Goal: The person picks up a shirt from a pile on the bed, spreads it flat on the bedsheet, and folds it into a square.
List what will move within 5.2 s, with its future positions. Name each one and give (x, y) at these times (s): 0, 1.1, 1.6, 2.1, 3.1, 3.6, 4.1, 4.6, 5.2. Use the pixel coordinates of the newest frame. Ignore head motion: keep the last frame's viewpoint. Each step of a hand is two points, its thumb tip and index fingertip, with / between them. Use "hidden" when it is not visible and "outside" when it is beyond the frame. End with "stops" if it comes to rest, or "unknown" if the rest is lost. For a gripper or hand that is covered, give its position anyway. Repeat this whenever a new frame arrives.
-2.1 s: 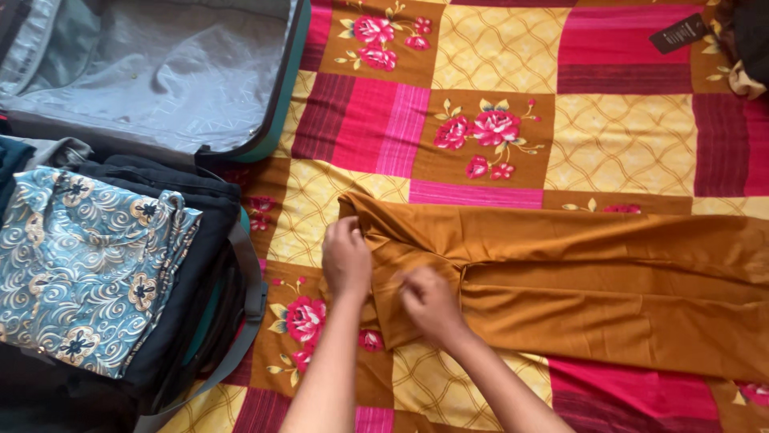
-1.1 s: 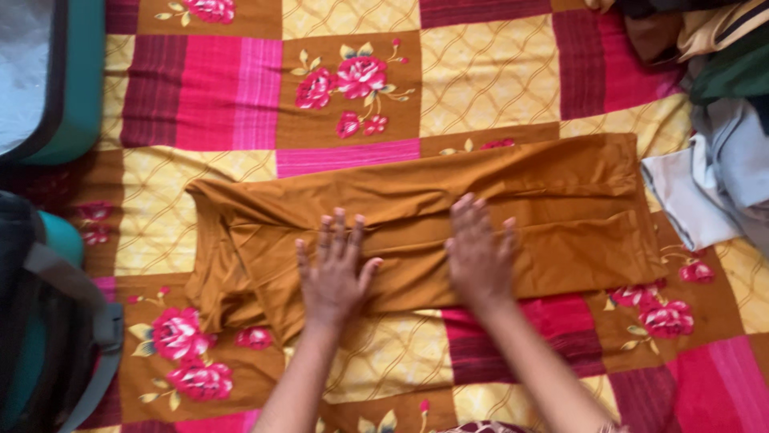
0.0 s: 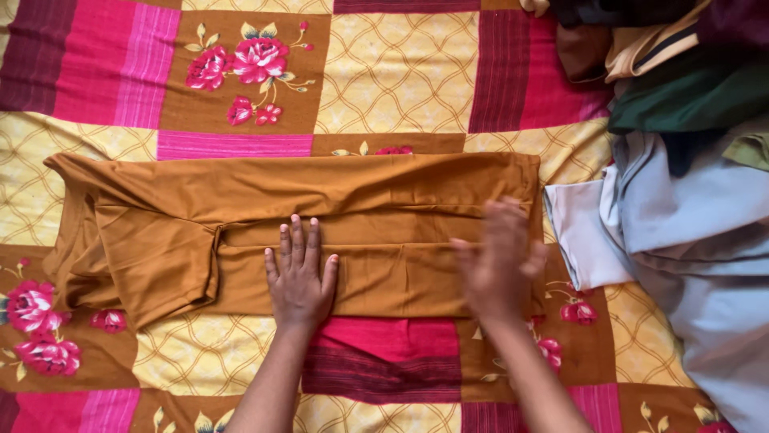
mustard brown t-shirt: (306, 235) (314, 234) (323, 237) (317, 234) (317, 228) (296, 229) (309, 234) (311, 233) (304, 232)
left hand: (334, 258)/(311, 220) (198, 247)/(210, 202) (171, 260)/(147, 249) (144, 197)/(79, 181) (94, 150)/(92, 126) (54, 134)/(18, 109) (188, 207)/(174, 171) (155, 143)/(153, 149) (270, 173)/(258, 151)
right hand: (455, 244)/(489, 202) (505, 221)/(492, 201) (470, 231)/(482, 210) (216, 294)/(212, 260) (108, 268)/(119, 262) (132, 215)/(151, 203) (327, 205)/(344, 156) (477, 224)/(471, 206) (468, 172)/(476, 152)

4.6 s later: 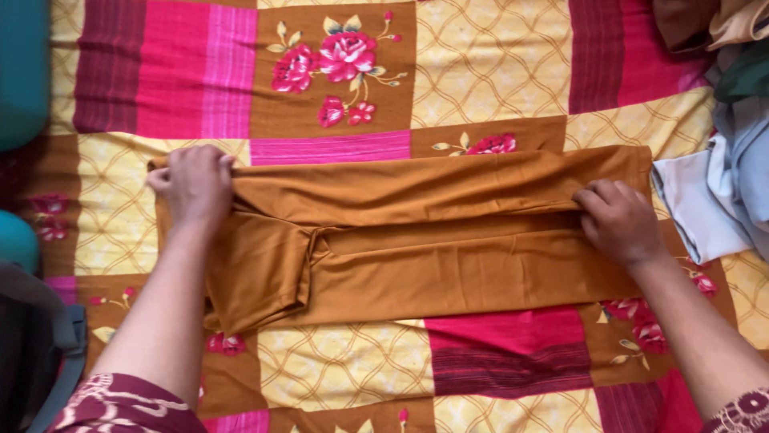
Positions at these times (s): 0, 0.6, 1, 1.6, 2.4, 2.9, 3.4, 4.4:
mustard brown t-shirt: (411, 238) (404, 238) (393, 234) (417, 236) (412, 239) (415, 242) (380, 257) (340, 253)
left hand: (236, 157)/(231, 163) (362, 179)/(345, 156) (359, 164)/(345, 149) (490, 216)/(472, 171) (649, 313)/(665, 299) (645, 289)/(661, 257) (534, 320)/(531, 282) (420, 310)/(406, 261)
right hand: (584, 213)/(577, 195) (573, 160)/(582, 139) (567, 148)/(574, 137) (583, 190)/(613, 140) (620, 172)/(643, 125) (637, 168)/(635, 158) (547, 162)/(548, 150) (414, 177)/(391, 157)

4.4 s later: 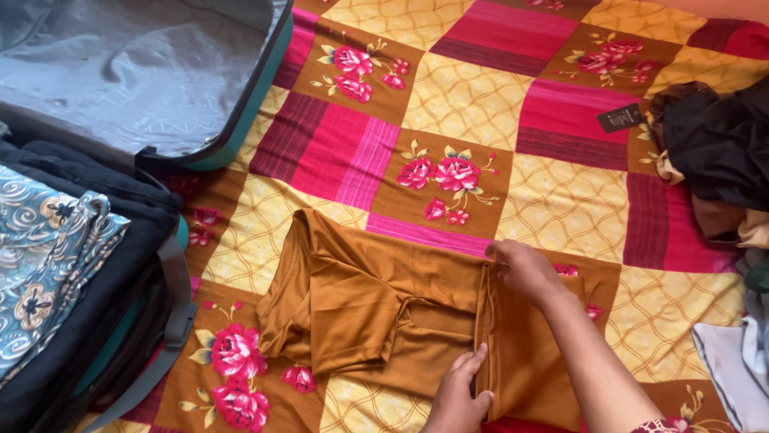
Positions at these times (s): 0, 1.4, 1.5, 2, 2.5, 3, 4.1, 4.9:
mustard brown t-shirt: (427, 322) (425, 313) (429, 319) (426, 316) (439, 327) (444, 326) (384, 307) (350, 288)
left hand: (492, 395)/(484, 345) (484, 358)/(479, 314) (482, 343)/(476, 300) (460, 260)/(444, 233) (515, 354)/(504, 314) (577, 414)/(555, 365) (435, 388)/(443, 338) (280, 334)/(263, 298)
right hand: (504, 275)/(489, 256) (498, 305)/(516, 269) (539, 302)/(559, 273) (565, 399)/(581, 362) (528, 342)/(532, 299) (564, 304)/(588, 270) (443, 259)/(460, 222) (309, 241)/(322, 189)

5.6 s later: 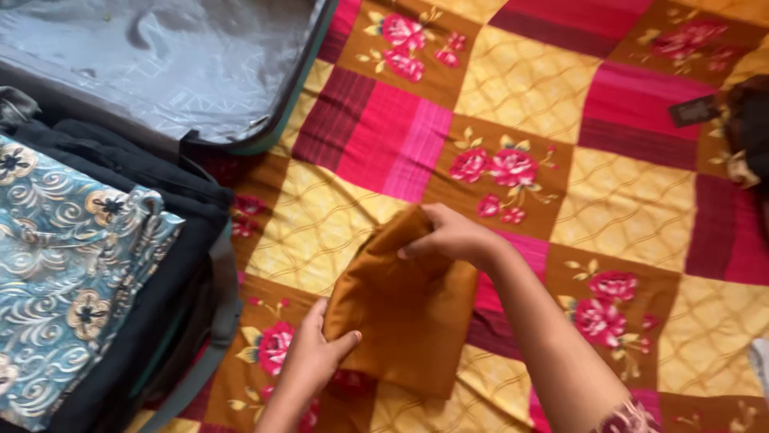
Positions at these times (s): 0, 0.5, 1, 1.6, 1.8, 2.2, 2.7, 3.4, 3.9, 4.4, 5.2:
mustard brown t-shirt: (402, 307) (681, 268) (594, 353) (581, 347) (582, 350) (597, 358) (635, 387) (571, 384) (562, 358) (560, 353) (556, 346)
left hand: (364, 331)/(349, 300) (563, 284)/(589, 265) (542, 432)/(566, 422) (563, 365)/(559, 324) (560, 369)/(558, 327) (534, 386)/(508, 369) (572, 396)/(546, 346) (462, 334)/(485, 334) (511, 345)/(497, 294) (560, 373)/(547, 327) (528, 361)/(516, 317)
right hand: (408, 258)/(395, 235) (722, 290)/(715, 254) outside/(645, 412) (581, 357)/(609, 315) (594, 359)/(631, 323) (571, 350)/(532, 326) (625, 387)/(602, 360) (640, 341)/(619, 322) (619, 348)/(638, 315) (557, 371)/(583, 328) (530, 382)/(537, 320)

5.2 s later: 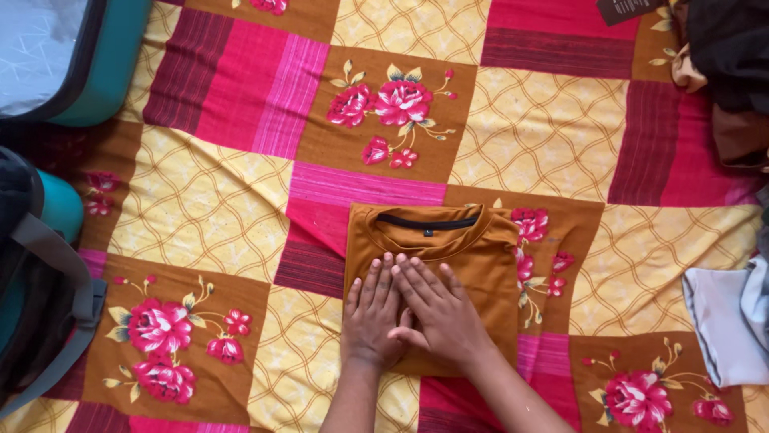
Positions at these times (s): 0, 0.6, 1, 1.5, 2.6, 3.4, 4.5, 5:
mustard brown t-shirt: (431, 290) (435, 292) (431, 305) (437, 397) outside outside outside outside
left hand: (410, 307)/(395, 263) (406, 300)/(389, 257) (384, 284)/(358, 265) (372, 388)/(322, 287) outside outside outside outside
right hand: (395, 330)/(404, 266) (504, 223)/(539, 191) (474, 301)/(476, 281) (503, 415)/(485, 327) outside outside outside outside

